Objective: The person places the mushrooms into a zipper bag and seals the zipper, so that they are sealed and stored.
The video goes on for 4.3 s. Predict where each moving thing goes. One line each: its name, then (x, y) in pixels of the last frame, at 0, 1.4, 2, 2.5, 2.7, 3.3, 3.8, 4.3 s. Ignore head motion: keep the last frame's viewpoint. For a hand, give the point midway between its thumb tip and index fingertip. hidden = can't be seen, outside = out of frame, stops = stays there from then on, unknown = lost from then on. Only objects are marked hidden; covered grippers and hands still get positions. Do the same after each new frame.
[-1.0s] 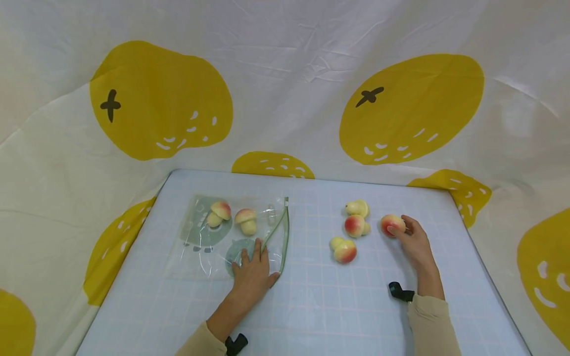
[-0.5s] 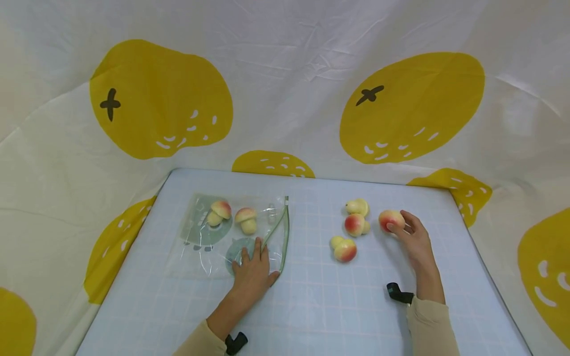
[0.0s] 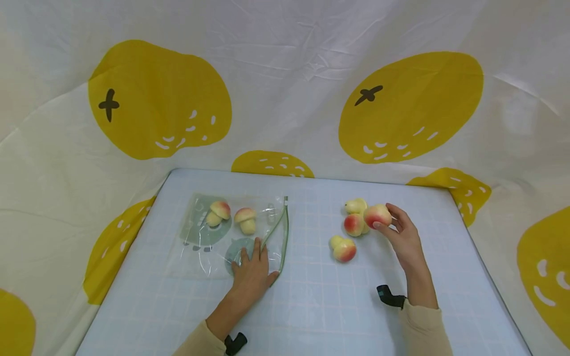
red and cream toy mushroom: (378, 217) (310, 224) (285, 235) (279, 233) (275, 228) (261, 218) (253, 216) (249, 213)
red and cream toy mushroom: (246, 221) (246, 221) (246, 221) (246, 221) (246, 221) (241, 220) (230, 222) (226, 223)
red and cream toy mushroom: (218, 213) (218, 213) (218, 213) (218, 213) (218, 213) (218, 213) (209, 213) (205, 214)
right hand: (382, 213) (312, 223) (286, 234) (276, 232) (277, 228) (272, 224) (268, 229) (263, 226)

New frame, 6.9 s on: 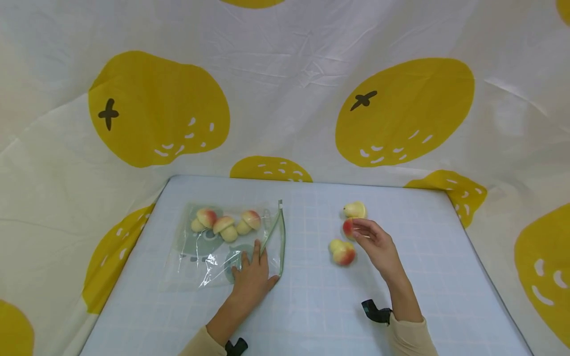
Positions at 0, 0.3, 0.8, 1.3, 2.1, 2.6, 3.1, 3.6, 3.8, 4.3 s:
red and cream toy mushroom: (342, 253) (342, 253) (342, 253) (341, 253) (340, 253) (340, 251) (339, 250) (329, 243) (322, 240) (303, 236)
right hand: (354, 229) (354, 236) (348, 246) (345, 248) (345, 249) (343, 251) (343, 249) (332, 244) (325, 241) (305, 236)

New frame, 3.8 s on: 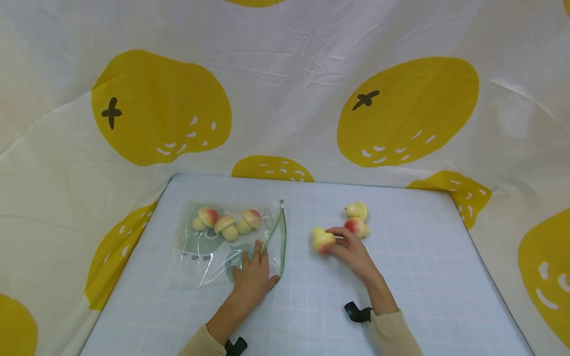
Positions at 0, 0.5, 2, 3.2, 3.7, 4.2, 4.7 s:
red and cream toy mushroom: (249, 221) (249, 221) (249, 221) (225, 215) stops
red and cream toy mushroom: (322, 240) (304, 236) (262, 226) (246, 215) (247, 224) (252, 225) (252, 225)
right hand: (326, 241) (306, 236) (271, 232) (255, 229) (261, 234) (276, 233) (297, 232)

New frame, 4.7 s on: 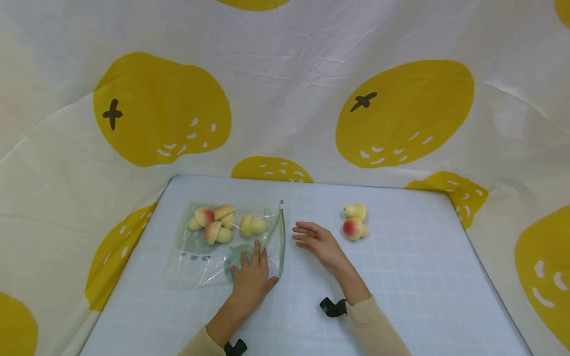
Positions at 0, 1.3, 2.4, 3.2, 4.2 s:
red and cream toy mushroom: (354, 228) (354, 228) (354, 227) (355, 227) (343, 226)
right hand: (297, 232) (357, 217) (361, 225) (359, 225) (347, 226)

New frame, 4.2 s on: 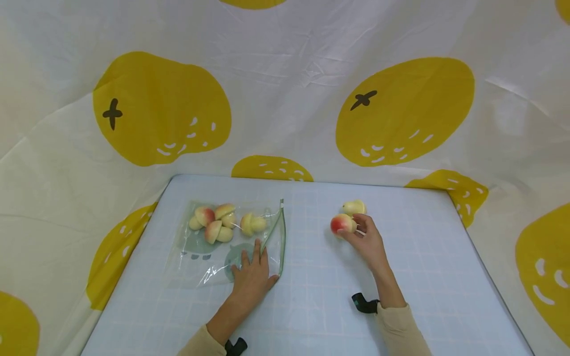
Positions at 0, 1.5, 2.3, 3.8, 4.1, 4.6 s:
red and cream toy mushroom: (253, 224) (253, 224) (253, 224) (236, 214) stops
red and cream toy mushroom: (343, 224) (285, 233) (272, 231) (239, 232) stops
right hand: (347, 224) (283, 232) (274, 231) (262, 227) (262, 228) (273, 231)

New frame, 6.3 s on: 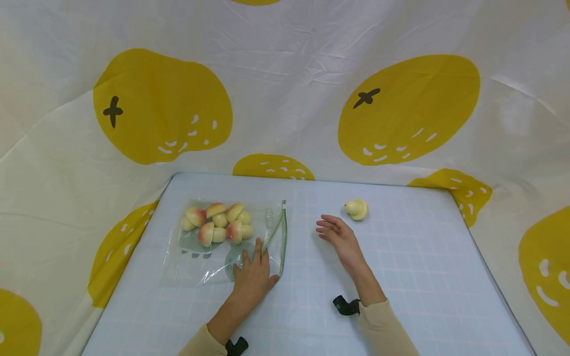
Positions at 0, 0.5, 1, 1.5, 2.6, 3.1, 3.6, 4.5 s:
pale yellow toy mushroom: (356, 209) (356, 209) (356, 209) (356, 209) (357, 207) (357, 207) (349, 208) (328, 214)
right hand: (323, 223) (341, 218) (362, 206) (371, 199) (359, 203) (359, 204) (351, 207) (329, 213)

